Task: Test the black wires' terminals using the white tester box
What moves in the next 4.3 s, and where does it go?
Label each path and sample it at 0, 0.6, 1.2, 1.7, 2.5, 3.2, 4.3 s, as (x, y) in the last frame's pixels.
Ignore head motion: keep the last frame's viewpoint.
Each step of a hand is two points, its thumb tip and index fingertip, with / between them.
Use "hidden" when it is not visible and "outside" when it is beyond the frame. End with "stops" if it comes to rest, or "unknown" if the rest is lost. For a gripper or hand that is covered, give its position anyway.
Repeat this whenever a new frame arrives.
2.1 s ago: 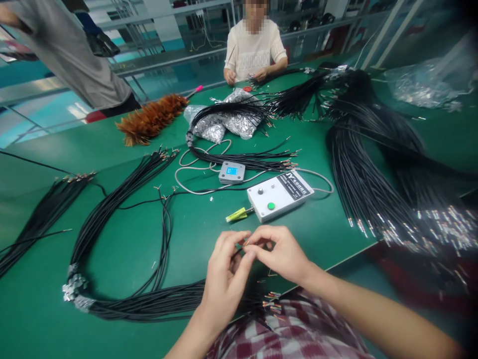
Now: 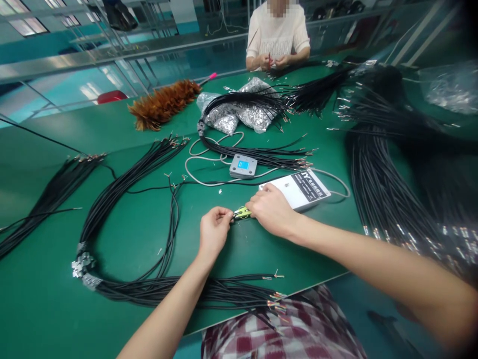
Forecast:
black wire with metal terminals: (230, 219) (232, 219) (207, 251) (138, 214) (165, 238) stops
black wire with metal terminals: (250, 276) (250, 276) (250, 276) (250, 276) (244, 248) (242, 249) (239, 248)
left hand: (236, 212)/(233, 215) (238, 211)/(233, 215) (216, 210)/(212, 215) (100, 201)/(121, 205) (250, 246)/(248, 249) (251, 250)/(244, 250) (247, 250)/(241, 251)
right hand: (253, 209)/(255, 214) (299, 210)/(293, 207) (295, 219)/(288, 217) (283, 273)/(284, 276) (251, 244)/(251, 248) (263, 242)/(255, 236) (264, 273)/(244, 257)

